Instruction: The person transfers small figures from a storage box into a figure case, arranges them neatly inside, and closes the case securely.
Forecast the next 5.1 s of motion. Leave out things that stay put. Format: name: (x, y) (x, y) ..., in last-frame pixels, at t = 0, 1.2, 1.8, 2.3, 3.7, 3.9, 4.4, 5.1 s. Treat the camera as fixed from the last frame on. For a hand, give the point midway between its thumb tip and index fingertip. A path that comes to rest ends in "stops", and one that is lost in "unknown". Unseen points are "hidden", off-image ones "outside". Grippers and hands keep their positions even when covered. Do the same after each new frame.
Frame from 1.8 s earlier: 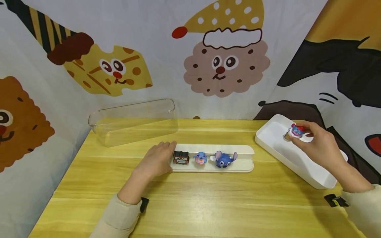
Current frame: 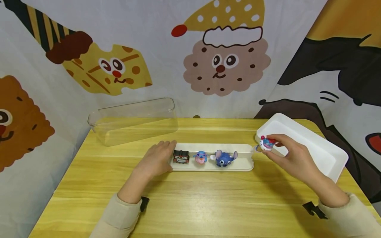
small blue and white cake figure with red top: (266, 143) (248, 156) stops
left hand: (174, 157) (174, 157) (174, 157) (175, 157) (175, 157) (174, 157) (174, 157) (165, 142)
right hand: (268, 147) (251, 158) (248, 159) (247, 158) (256, 161) (255, 163) (252, 166) (252, 166)

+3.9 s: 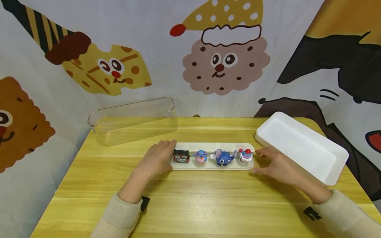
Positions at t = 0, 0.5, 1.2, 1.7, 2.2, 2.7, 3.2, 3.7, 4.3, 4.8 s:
left hand: (174, 156) (174, 156) (165, 142) (150, 120) (127, 113) (120, 115) (120, 118) (119, 119) (115, 120) (114, 119)

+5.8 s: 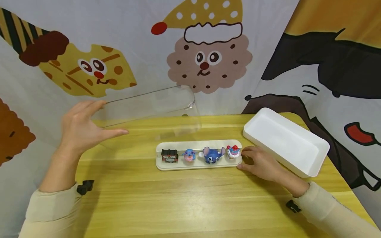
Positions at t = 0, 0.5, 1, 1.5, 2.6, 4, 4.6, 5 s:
clear plastic case cover: (144, 116) (158, 120) (175, 120) (188, 121) (203, 135) (202, 138) (202, 141) (202, 144)
left hand: (115, 117) (131, 118) (146, 117) (160, 119) (182, 132) (185, 136) (185, 137) (185, 140)

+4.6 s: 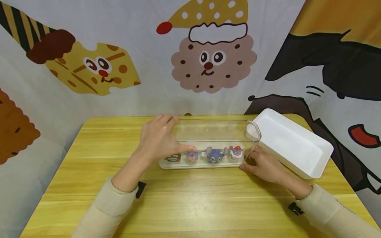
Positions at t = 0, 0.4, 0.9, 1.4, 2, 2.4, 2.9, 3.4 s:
left hand: (188, 136) (188, 139) (188, 143) stops

